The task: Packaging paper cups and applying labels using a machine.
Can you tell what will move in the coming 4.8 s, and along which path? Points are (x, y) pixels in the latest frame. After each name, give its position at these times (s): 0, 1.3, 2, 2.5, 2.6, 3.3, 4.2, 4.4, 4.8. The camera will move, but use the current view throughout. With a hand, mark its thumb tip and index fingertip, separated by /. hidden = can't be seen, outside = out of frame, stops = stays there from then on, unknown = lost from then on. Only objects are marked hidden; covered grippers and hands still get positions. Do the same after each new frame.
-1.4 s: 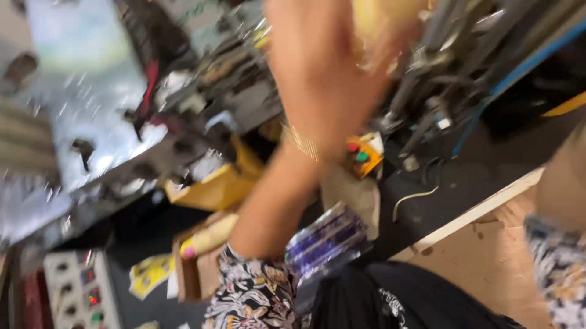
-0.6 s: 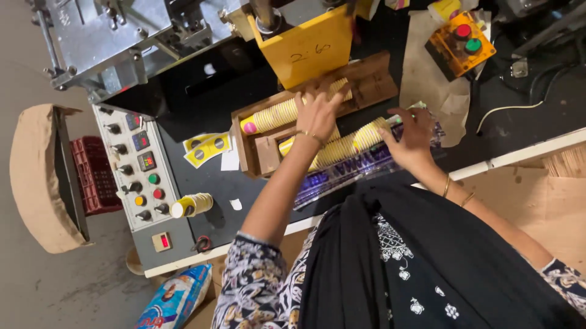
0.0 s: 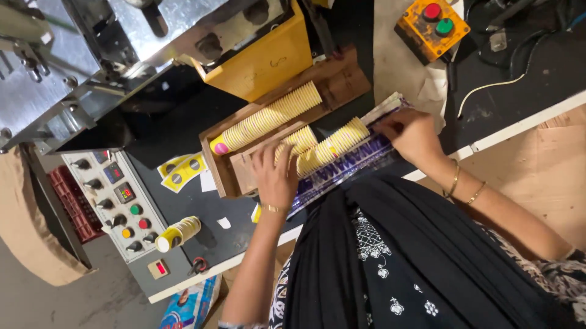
stack of yellow paper cups: (330, 148) (340, 167) (325, 139) (316, 150) (314, 150) (307, 181) stops
short stack of yellow paper cups: hidden hidden (359, 135) (408, 128) (404, 128) (403, 138) (368, 172) (374, 170) (382, 183)
left hand: (295, 159)/(290, 144) (340, 164)/(325, 139) (328, 144)/(312, 109) (349, 132)/(342, 103) (344, 132)/(337, 104) (350, 152)/(338, 113) (382, 186)/(361, 147) (369, 182)/(353, 152) (389, 197)/(371, 162)
right hand: (380, 128)/(382, 123) (351, 157)/(340, 140) (358, 150)/(359, 124) (399, 143)/(415, 114) (394, 144)/(409, 114) (396, 156)/(406, 121) (386, 184)/(371, 151) (389, 185)/(380, 149) (399, 198)/(386, 165)

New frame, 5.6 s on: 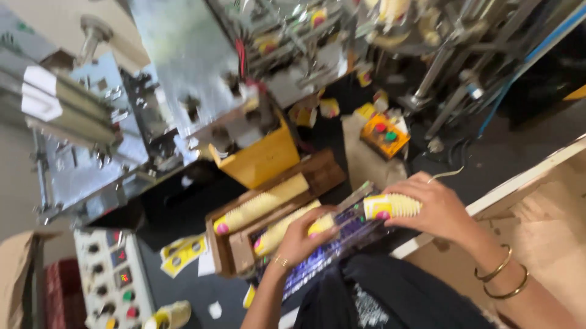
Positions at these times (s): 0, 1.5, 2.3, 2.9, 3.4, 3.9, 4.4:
stack of yellow paper cups: (286, 228) (282, 221) (298, 216) (298, 216) (295, 215) (301, 209) (306, 209)
short stack of yellow paper cups: (393, 207) (398, 189) (336, 226) (316, 232) (344, 194) (326, 194) hidden
single yellow paper cup: hidden hidden (284, 236) (210, 289) (204, 289) stops
left hand: (337, 233)/(334, 213) (329, 201)/(330, 192) (288, 247)/(280, 225) (216, 288)/(203, 271) (285, 239)/(274, 216) (271, 232)/(269, 214) (305, 269)/(301, 246)
right hand: (388, 223)/(387, 193) (400, 200)/(398, 175) (337, 240)/(328, 210) (316, 244)/(310, 213) (345, 201)/(342, 182) (325, 208)/(319, 183) (350, 237)/(340, 230)

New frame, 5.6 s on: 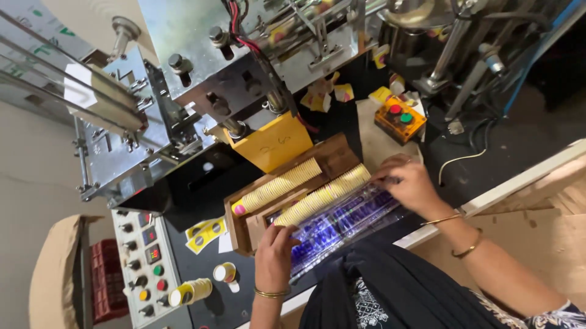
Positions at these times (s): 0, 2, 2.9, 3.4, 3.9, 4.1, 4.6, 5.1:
clear plastic sleeve with blue print: (339, 222) (377, 271) (279, 284) (292, 286) (307, 292) (319, 283) (366, 287) (376, 274)
left hand: (295, 239)/(294, 228) (277, 239)/(278, 232) (259, 265)/(261, 256) (267, 267)/(274, 268) (302, 276)/(289, 277) (301, 261)/(305, 266) (359, 269)/(343, 278) (383, 278)/(354, 284)
right hand: (380, 182)/(375, 176) (392, 255)/(398, 217) (299, 264)/(295, 255) (314, 266)/(310, 264) (315, 268)/(315, 268) (333, 262)/(328, 260) (379, 257)/(378, 255) (392, 269)/(391, 264)

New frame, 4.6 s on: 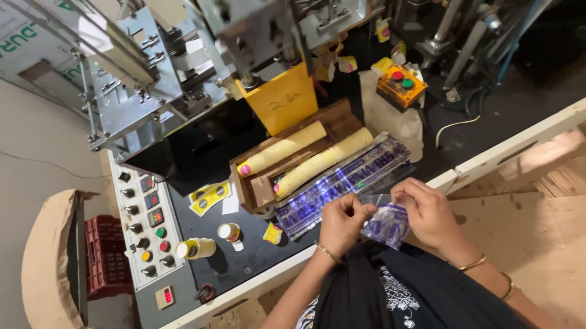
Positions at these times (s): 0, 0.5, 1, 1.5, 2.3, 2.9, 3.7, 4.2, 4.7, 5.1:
long stack of yellow paper cups: (282, 149) (282, 149) (282, 149) (282, 149) (273, 142) (277, 151) (270, 221) (311, 225) (341, 218) (379, 212)
clear plastic sleeve with blue print: (385, 222) (394, 210) (395, 224) (357, 191) (371, 175) (357, 181) (318, 182) (348, 166) (336, 106) (367, 118)
left hand: (377, 208)/(361, 217) (401, 214)/(374, 219) (383, 215)/(383, 211) (360, 228)/(358, 209) (244, 175)/(239, 163) (242, 175)/(241, 164) (248, 152)/(258, 134) (305, 133)/(315, 109) (334, 136)/(339, 113) (343, 168)/(336, 157)
right hand: (399, 192)/(398, 190) (410, 206)/(408, 202) (396, 207)/(392, 202) (390, 189)/(387, 183) (330, 139)/(329, 138) (317, 146)/(319, 152) (335, 140)/(332, 139) (325, 93)/(333, 92) (358, 132)/(359, 134) (406, 175)/(410, 181)

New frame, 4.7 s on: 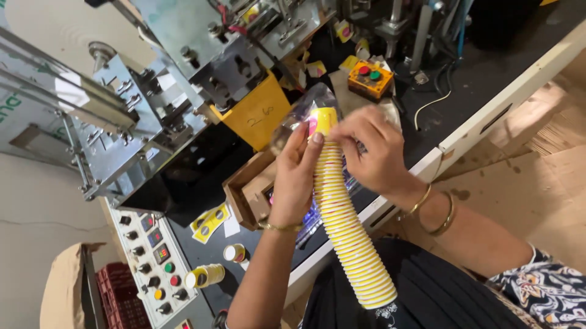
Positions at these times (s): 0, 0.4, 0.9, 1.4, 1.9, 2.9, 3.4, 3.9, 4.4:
long stack of yellow paper cups: (339, 215) (366, 203) (389, 230) (380, 200) (392, 219) (360, 219) (367, 213) (372, 203) (383, 208)
clear plastic sleeve with blue print: (313, 110) (345, 115) (385, 220) (381, 195) (391, 214) (359, 215) (364, 213) (370, 203) (381, 207)
left hand: (318, 138)/(319, 117) (333, 167)/(324, 158) (381, 248)/(363, 247) (378, 183)/(370, 182) (383, 175)/(366, 180) (338, 206)/(349, 226) (356, 223)/(360, 214) (363, 213)/(370, 205) (380, 220)/(383, 220)
right hand: (337, 130)/(338, 131) (391, 161)/(395, 167) (408, 243)/(420, 238) (397, 190)/(405, 191) (404, 181)/(418, 180) (401, 229)/(388, 226) (368, 200)/(362, 198) (381, 212)/(377, 195) (394, 205)/(393, 193)

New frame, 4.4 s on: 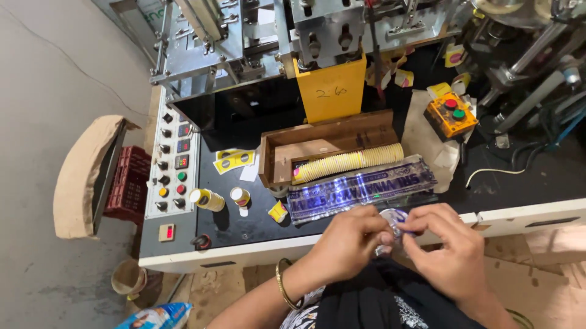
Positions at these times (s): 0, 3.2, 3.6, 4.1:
long stack of yellow paper cups: hidden outside (346, 146) (330, 143)
left hand: (384, 236)/(387, 238) outside (319, 153)/(311, 133) (302, 158)/(295, 146)
right hand: (405, 231)/(410, 219) outside (384, 139)/(384, 137) (306, 169)/(299, 143)

